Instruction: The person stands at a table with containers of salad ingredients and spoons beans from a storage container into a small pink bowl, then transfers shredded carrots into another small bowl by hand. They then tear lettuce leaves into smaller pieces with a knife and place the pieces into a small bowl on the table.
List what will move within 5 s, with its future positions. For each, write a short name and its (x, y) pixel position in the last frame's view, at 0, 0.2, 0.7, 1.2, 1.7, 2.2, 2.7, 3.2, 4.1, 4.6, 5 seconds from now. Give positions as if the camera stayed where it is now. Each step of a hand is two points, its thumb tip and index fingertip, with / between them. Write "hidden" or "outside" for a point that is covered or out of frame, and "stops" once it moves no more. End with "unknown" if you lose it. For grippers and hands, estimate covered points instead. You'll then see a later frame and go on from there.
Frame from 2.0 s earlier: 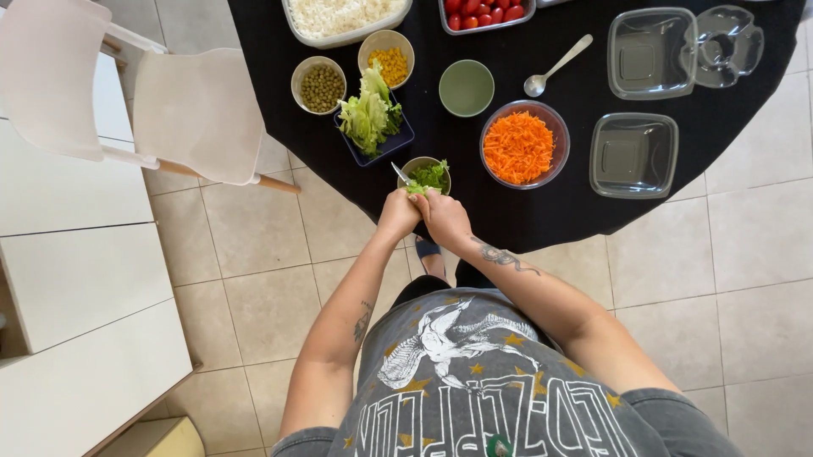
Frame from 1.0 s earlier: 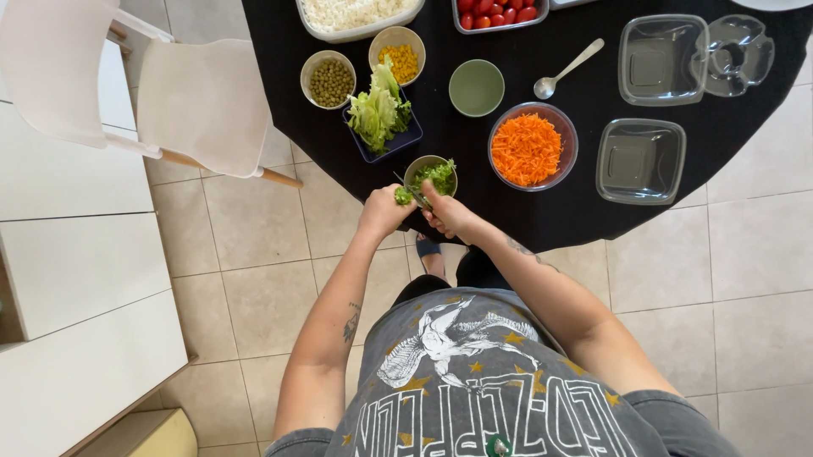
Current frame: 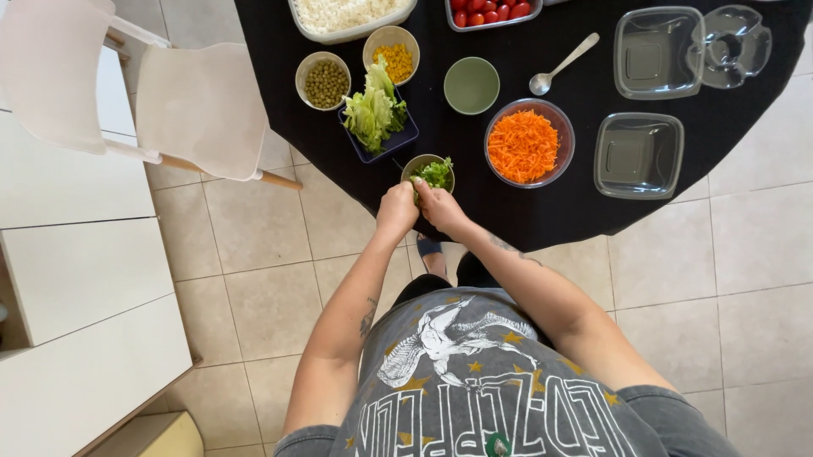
small kitchen knife: (418, 189) (426, 196) (435, 197) (442, 187) (426, 185) (420, 178) (408, 179) (437, 193) (409, 180) (419, 186) (416, 181)
folded bunch of lettuce: (415, 190) (406, 192) (394, 189) (410, 180) (400, 189) (417, 184) (415, 181) (396, 190) (415, 182) (411, 186) (418, 183)
left hand: (411, 201)/(409, 200) (405, 202)/(402, 196) (418, 192)/(404, 186) (428, 180)/(422, 173) (413, 192)/(409, 184) (427, 197)/(418, 196) (416, 187)/(410, 189) (414, 193)/(410, 191) (415, 186)/(415, 204) (413, 194)/(411, 194) (422, 189)/(416, 192)
right hand: (418, 176)/(428, 211) (427, 170)/(428, 202) (459, 153)/(434, 206) (472, 147)/(440, 194) (408, 195)/(427, 200) (408, 194)/(430, 197) (410, 181)/(416, 202) (436, 162)/(438, 197) (412, 183)/(418, 201) (408, 186)/(424, 206) (414, 181)/(421, 205)

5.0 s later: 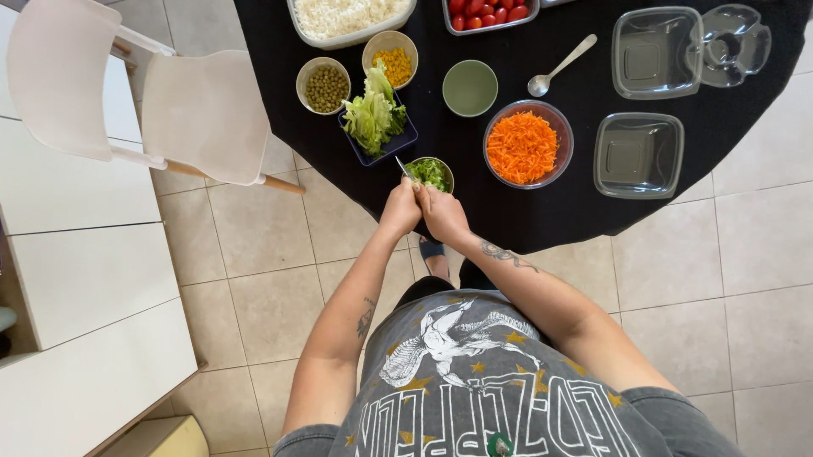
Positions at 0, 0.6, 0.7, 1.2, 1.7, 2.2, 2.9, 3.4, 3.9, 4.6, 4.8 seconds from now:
small kitchen knife: (414, 183) (425, 193) (418, 186) (418, 183) (416, 183) (413, 183) (415, 185) (417, 184) (431, 192) (454, 192) (453, 189)
left hand: (420, 191)/(415, 194) (411, 203)/(411, 183) (416, 201)/(414, 180) (417, 194)/(415, 195) (411, 195)/(414, 197) (412, 192)/(412, 194) (409, 191)/(414, 190) (416, 189)/(414, 193) (415, 193)/(415, 193) (417, 191)/(416, 179) (423, 195)/(420, 175)
right hand: (412, 183)/(420, 207) (426, 175)/(427, 208) (417, 180)/(421, 208) (415, 177)/(414, 188) (418, 174)/(416, 197) (410, 176)/(410, 191) (417, 179)/(415, 200) (415, 175)/(416, 199) (434, 171)/(434, 201) (470, 147)/(453, 198) (466, 146)/(451, 197)

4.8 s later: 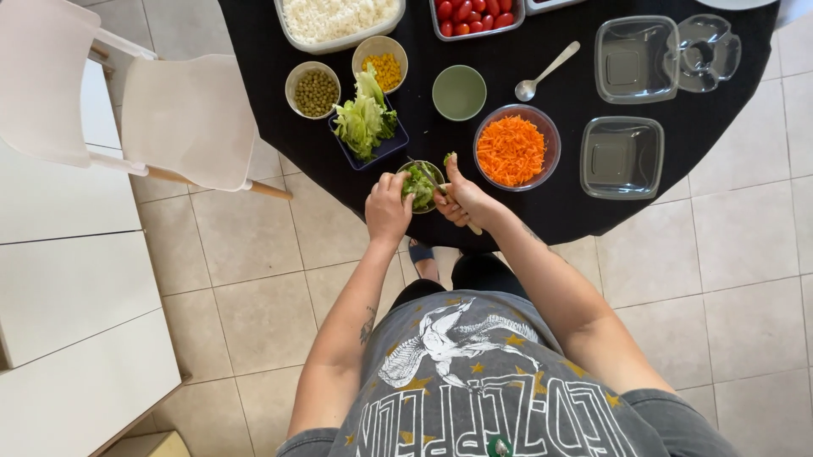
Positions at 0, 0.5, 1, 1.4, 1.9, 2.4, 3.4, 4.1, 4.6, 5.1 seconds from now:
small kitchen knife: (443, 193) (441, 198) (446, 186) (443, 188) (443, 182) (446, 170) (447, 153) (473, 153) (456, 150) (449, 132)
lettuce leaf with thick pale stem: hidden hidden hidden hidden hidden (351, 113) (342, 117) (357, 111) (341, 111) (333, 62)
left hand: (413, 199)/(410, 179) (419, 196)/(415, 175) (420, 200)/(421, 188) (410, 200)/(408, 179) (403, 190)/(409, 170) (362, 129)/(350, 127) (337, 126)/(326, 123) (374, 127)/(368, 120) (339, 111)/(326, 111) (363, 84)/(345, 71)
right hand: (456, 150)/(442, 201) (427, 171)/(440, 207) (426, 183)/(441, 195) (441, 207)/(434, 190) (437, 208)/(430, 189) (439, 192)/(436, 179) (431, 172)/(430, 162) (453, 167)/(453, 161) (438, 165)/(438, 157) (432, 149)/(430, 142)

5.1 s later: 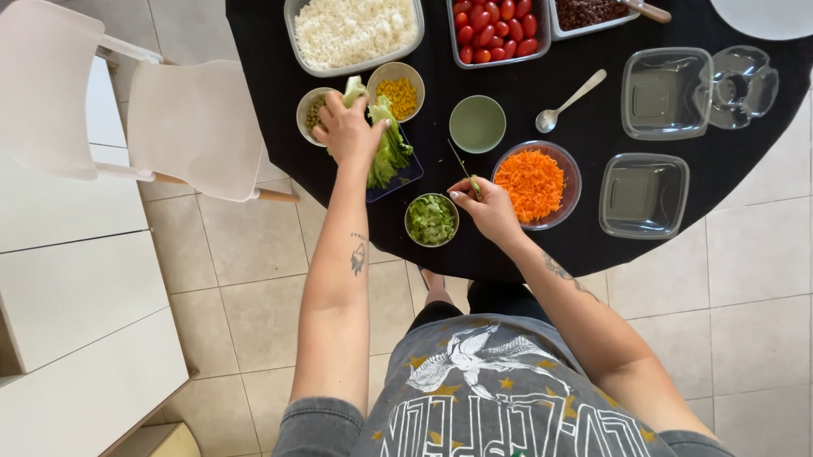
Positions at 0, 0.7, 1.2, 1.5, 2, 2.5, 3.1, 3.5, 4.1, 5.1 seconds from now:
small kitchen knife: (471, 180) (483, 125) (501, 149) (525, 154) (483, 130) (479, 203) (536, 277) (446, 253) (360, 286) (420, 279)
lettuce leaf with thick pale stem: (352, 99) (307, 122) (308, 153) (316, 156) (308, 126) (354, 131) (354, 215) (353, 292) (320, 337) (400, 334)
broad frilly lettuce leaf: (387, 137) (409, 172) (420, 205) (422, 206) (377, 153) (394, 156) (387, 152) stops
left hand: (382, 122)/(364, 109) (365, 134)/(348, 152) (373, 170)/(351, 188) (378, 175)/(356, 192) (357, 140)/(336, 151) (379, 152)/(365, 128) (350, 205)/(335, 192) (354, 289)/(329, 267) (319, 325)/(303, 320) (300, 276)/(294, 275)
right hand: (453, 197)/(451, 190) (431, 154)/(434, 149) (452, 189)/(451, 181) (463, 192)/(463, 159) (455, 144)/(472, 151) (471, 210)/(476, 206) (518, 280)/(530, 278) (402, 283)/(405, 246) (336, 314)/(321, 290) (400, 313)/(387, 295)

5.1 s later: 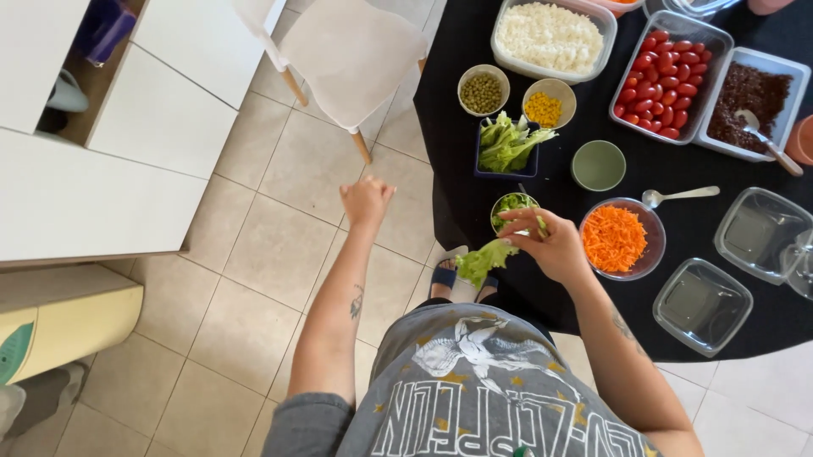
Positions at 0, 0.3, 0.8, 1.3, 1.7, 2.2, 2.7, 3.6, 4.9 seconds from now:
small kitchen knife: (537, 221) (531, 217) (459, 202) (462, 189) (546, 182) (548, 221) (525, 215) stops
lettuce leaf with thick pale stem: (486, 259) (488, 249) (433, 237) (419, 219) (500, 202) (522, 220) (519, 226) (512, 221) (509, 222)
left hand: (390, 192)/(385, 188) (392, 221)/(394, 217) (427, 235)/(428, 224) (420, 206)/(402, 195) (497, 178)/(508, 172) (526, 210)/(529, 209) (518, 219)/(521, 225) (511, 224)/(512, 228) (515, 221)/(513, 211)
right hand: (497, 243)/(500, 219) (503, 231)/(501, 216) (441, 211)/(434, 205) (427, 209)/(424, 193) (493, 187)/(507, 180) (543, 224)/(542, 233) (530, 217)/(514, 221) (527, 214)/(515, 220) (528, 206)/(510, 221)

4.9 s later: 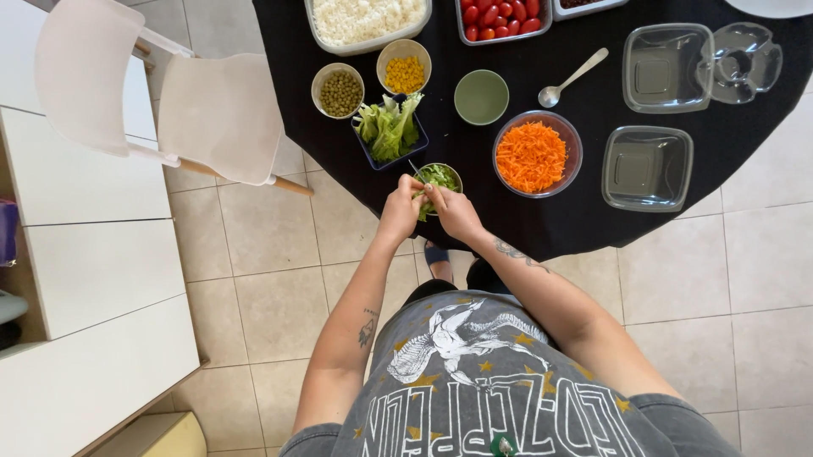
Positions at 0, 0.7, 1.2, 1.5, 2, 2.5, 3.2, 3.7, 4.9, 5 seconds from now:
left hand: (427, 196)/(420, 188) (425, 200)/(414, 187) (424, 198)/(423, 200) (427, 202)/(427, 203) (427, 199)/(426, 202) (422, 213)/(423, 203) (424, 201)/(424, 201) (427, 203)/(425, 213) (420, 197)/(421, 205) (421, 197)/(422, 202)
right hand: (424, 182)/(424, 198) (422, 185)/(426, 202) (432, 181)/(431, 205) (427, 183)/(431, 201) (434, 183)/(431, 202) (426, 185)/(427, 201) (435, 183)/(434, 209) (429, 189)/(436, 210) (435, 182)/(443, 215) (437, 182)/(445, 216)

